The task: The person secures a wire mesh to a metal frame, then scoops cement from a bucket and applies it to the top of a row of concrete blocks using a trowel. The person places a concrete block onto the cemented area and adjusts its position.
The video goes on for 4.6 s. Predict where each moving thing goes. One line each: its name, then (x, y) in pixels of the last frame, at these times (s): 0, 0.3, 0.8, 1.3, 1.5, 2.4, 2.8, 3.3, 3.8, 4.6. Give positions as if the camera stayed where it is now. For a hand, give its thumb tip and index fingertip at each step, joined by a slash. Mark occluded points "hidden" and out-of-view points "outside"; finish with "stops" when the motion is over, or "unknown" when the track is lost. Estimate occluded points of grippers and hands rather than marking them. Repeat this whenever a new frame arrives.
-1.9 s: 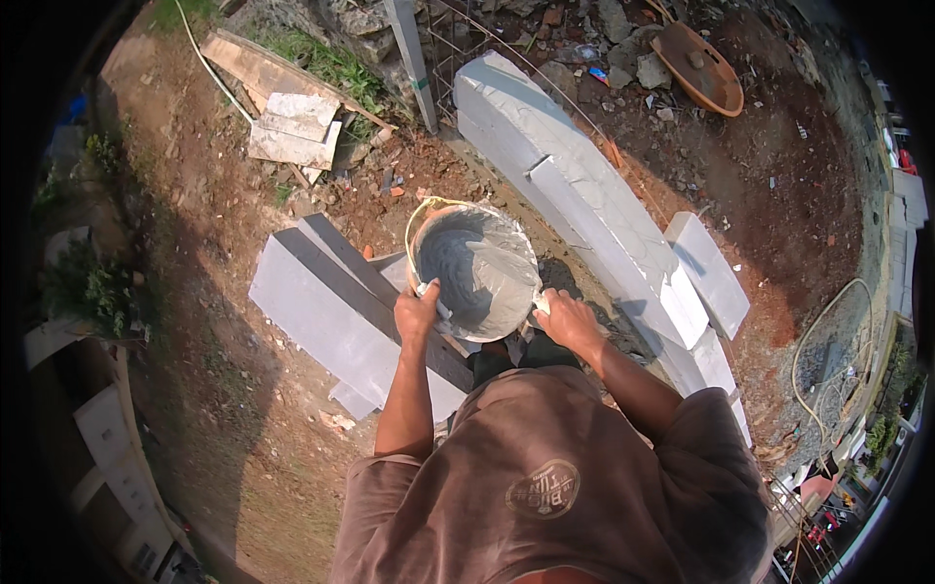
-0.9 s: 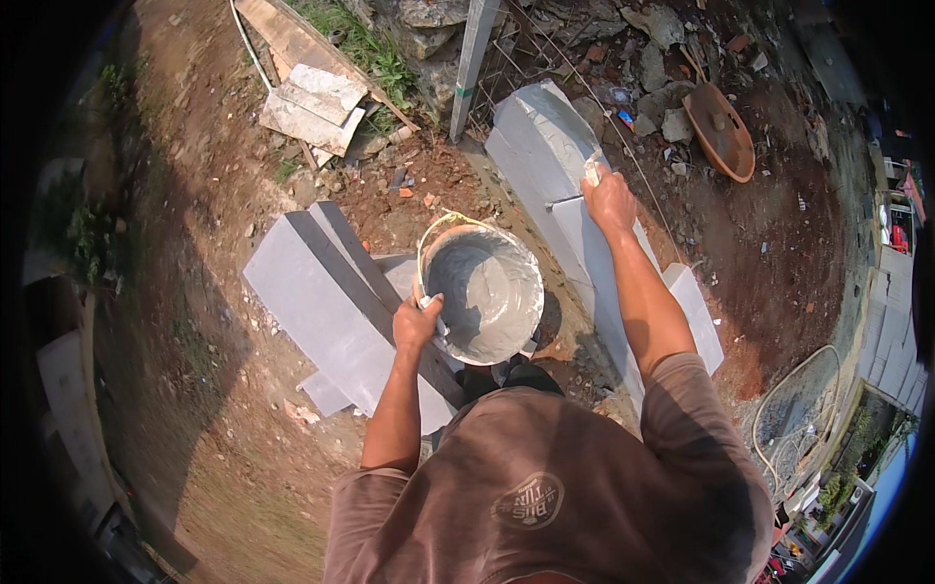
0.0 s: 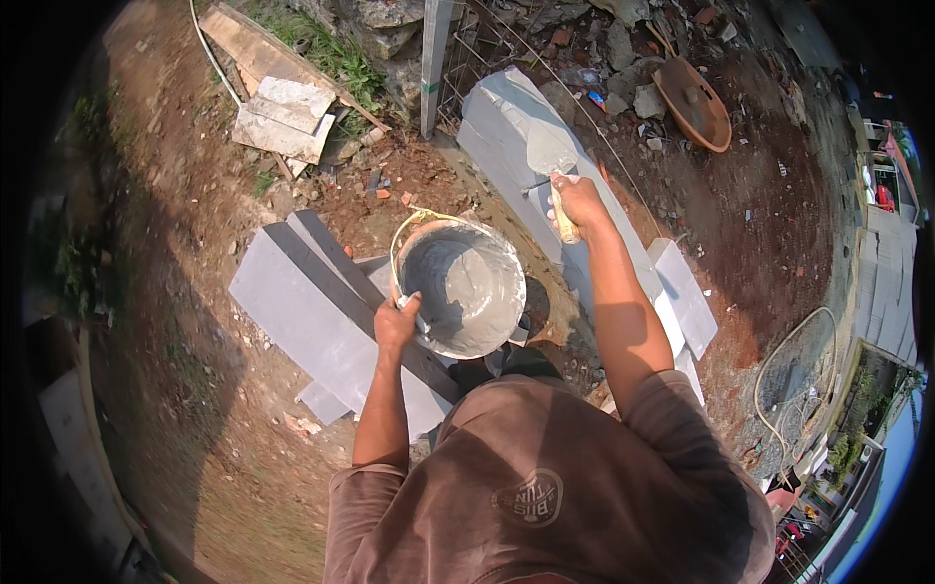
mortar bucket with yellow handle: (460, 288) (457, 289) (449, 288) (440, 288) (435, 288) (477, 309) (561, 381) (581, 415) (582, 426) (582, 426)
trowel with wooden handle: (555, 172) (594, 221) (621, 219) (590, 229) (612, 273) (545, 362) (573, 421) (589, 449) (586, 446) hidden
left hand: (416, 296)/(405, 303) (414, 296)/(403, 302) (410, 296)/(400, 302) (405, 295)/(395, 306) (394, 293)/(379, 298) (503, 331)/(469, 348) (584, 404)/(552, 412) (596, 427)/(579, 429) (592, 413)/(579, 403) (451, 475)/(448, 478)
right hand: (551, 174)/(552, 188) (582, 221)/(576, 230) (581, 215)/(571, 223) (544, 244)/(549, 244) (573, 294)/(572, 292) (539, 390)/(536, 377) (567, 452)/(562, 443) (573, 459)/(575, 458) (575, 458)/(575, 459) (617, 362)/(616, 361)

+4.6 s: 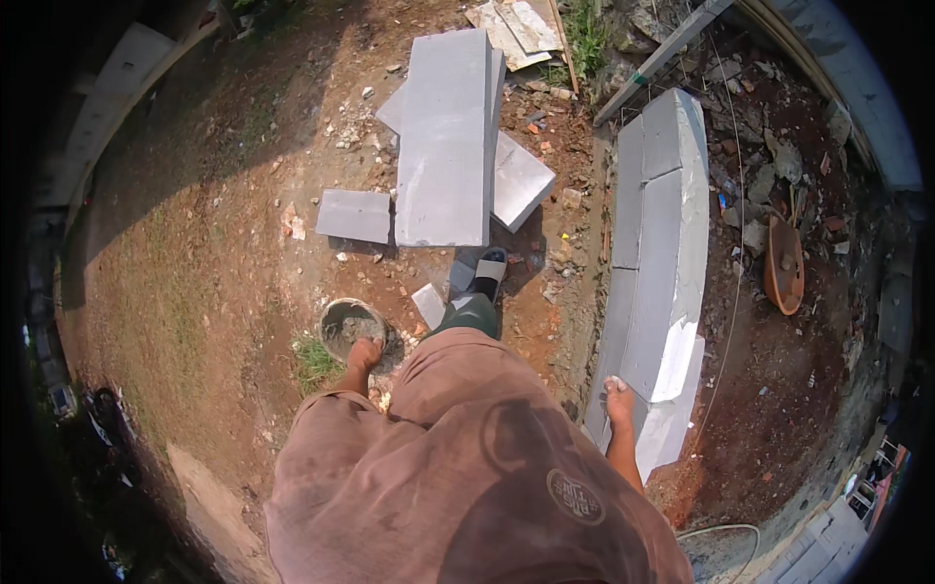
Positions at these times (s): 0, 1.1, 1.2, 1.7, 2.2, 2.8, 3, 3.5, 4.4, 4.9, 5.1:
long grey concrete block: (321, 491) (321, 491) (321, 491) (321, 491) (321, 491) (321, 491) (321, 491) (321, 491) (325, 488) (341, 488) (340, 489)
long grey concrete block: (446, 139) (446, 139) (446, 139) (446, 139) (450, 138) (459, 135) (469, 140) (478, 135) hidden hidden hidden
left hand: (382, 339)/(373, 344) (501, 433)/(504, 443) (500, 422)/(503, 429) (443, 363)/(445, 369) (405, 228)/(389, 234) (441, 229)/(424, 243) (474, 232)/(453, 246) (449, 381)/(454, 395) (340, 473)/(364, 477) (373, 497)/(388, 487) (371, 494)/(387, 498)
right hand: (607, 378)/(604, 380) (572, 199)/(582, 204) (573, 217)/(581, 223) (592, 221)/(595, 225) (604, 232)/(609, 242) (539, 180)/(549, 191) (519, 176)/(538, 182) (518, 141)/(524, 144) (308, 451)/(297, 432) (353, 467)/(345, 445) (350, 464)/(354, 439)

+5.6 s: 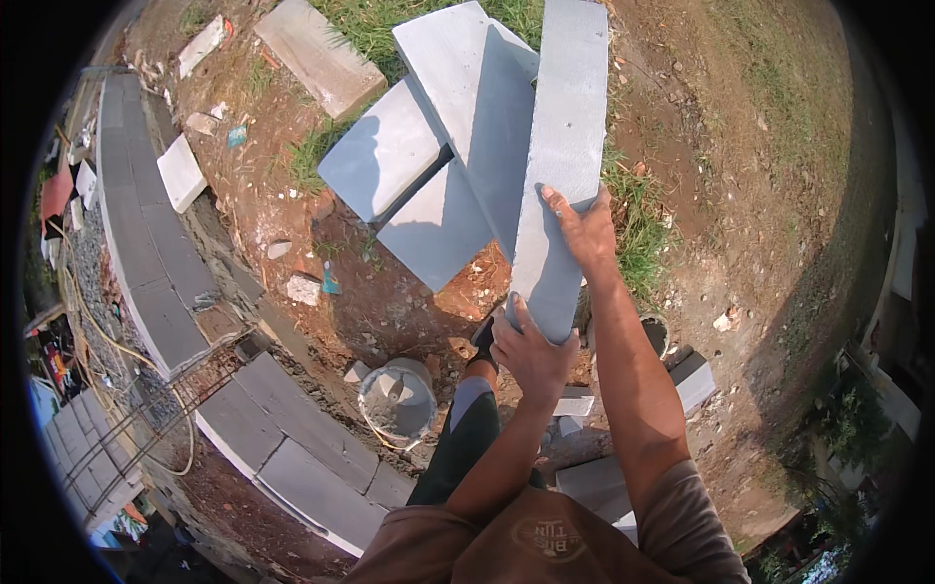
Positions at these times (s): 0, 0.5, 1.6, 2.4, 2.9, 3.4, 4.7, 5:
long grey concrete block: (562, 168) (574, 182) (570, 485) outside outside outside outside outside
left hand: (571, 335)/(513, 298) (582, 334)/(536, 293) (531, 435)/(546, 441) outside outside outside outside outside
right hand: (545, 194)/(596, 190) (555, 196)/(635, 179) (535, 526)/(595, 498) outside outside outside outside outside

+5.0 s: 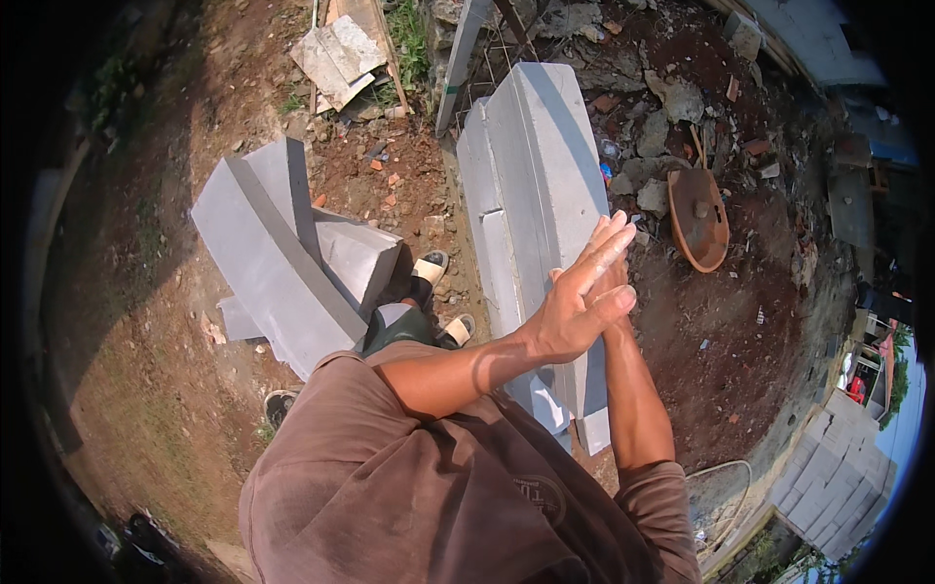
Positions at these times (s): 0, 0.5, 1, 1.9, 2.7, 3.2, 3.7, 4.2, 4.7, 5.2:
long grey concrete block: (558, 219) (554, 224) (547, 211) (557, 262) (564, 271) (565, 273) (556, 252) (559, 241) (558, 245) (558, 258)
left hand: (610, 265)/(602, 215) (513, 121)/(500, 115) (540, 130)/(498, 107) (558, 231)/(508, 195) (562, 226)/(528, 196) (562, 226)/(523, 191) (555, 230)/(526, 200) (557, 228)/(533, 200) (552, 223)/(525, 195) (557, 224)/(525, 193)
right hand: (562, 276)/(605, 224) (553, 281)/(606, 229) (551, 295)/(599, 242) (573, 409)/(615, 373) (549, 391)/(608, 364) (542, 394)/(604, 360) stops

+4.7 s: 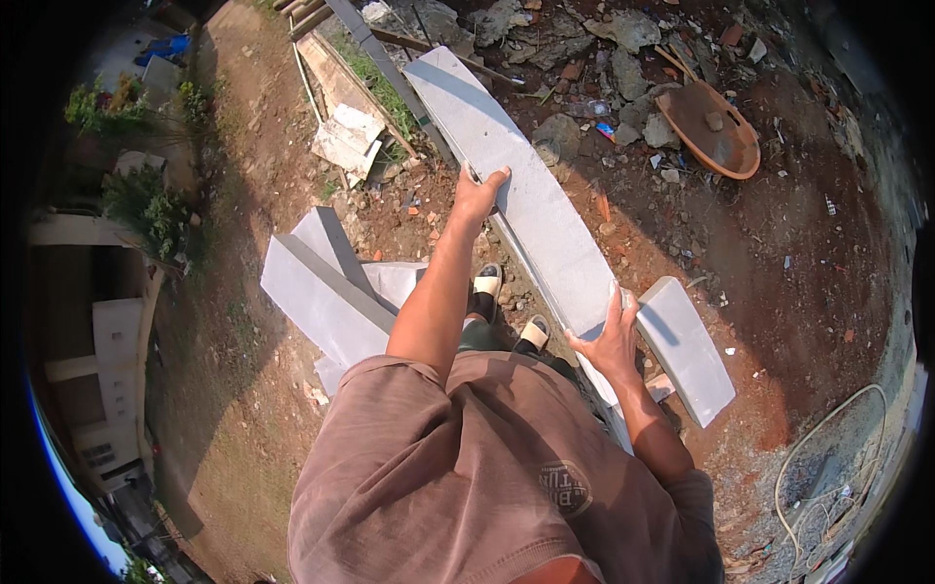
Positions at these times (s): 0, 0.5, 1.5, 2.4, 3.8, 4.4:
long grey concrete block: (519, 187) (519, 195) (543, 207) (528, 182) (548, 179) (552, 184)
left hand: (506, 172)/(484, 163) (504, 168)/(479, 161) (511, 167)/(477, 161) (510, 167)/(478, 164) (499, 144)/(460, 137) (496, 143)/(454, 131)
right hand: (571, 336)/(620, 282) (568, 336)/(617, 281) (576, 333)/(621, 276) (572, 338)/(622, 280) (639, 321)/(646, 325) (646, 329)/(652, 337)

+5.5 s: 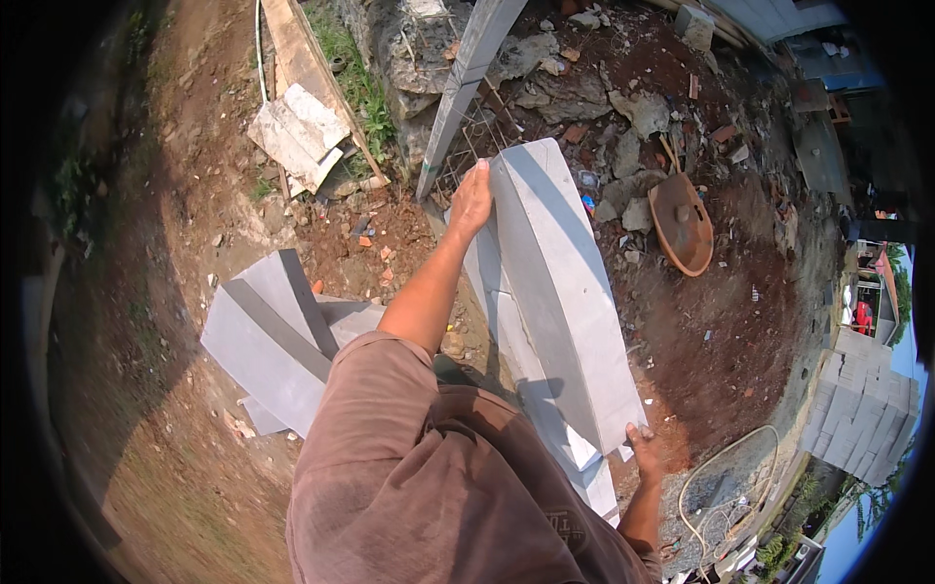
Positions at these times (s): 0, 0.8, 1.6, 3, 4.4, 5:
metal hatchet hammer: hidden hidden (609, 522) (609, 522) (562, 542) (623, 347)
left hand: (480, 162)/(480, 164) (446, 374)/(448, 373) (437, 406)/(432, 397) (475, 488)/(467, 472) (403, 494)/(384, 478) (373, 473)/(364, 464)
right hand: (630, 428)/(630, 427) (638, 448)/(645, 431) (570, 518)/(577, 502) (486, 529)/(483, 531) (552, 550)/(560, 544) (610, 370)/(620, 362)

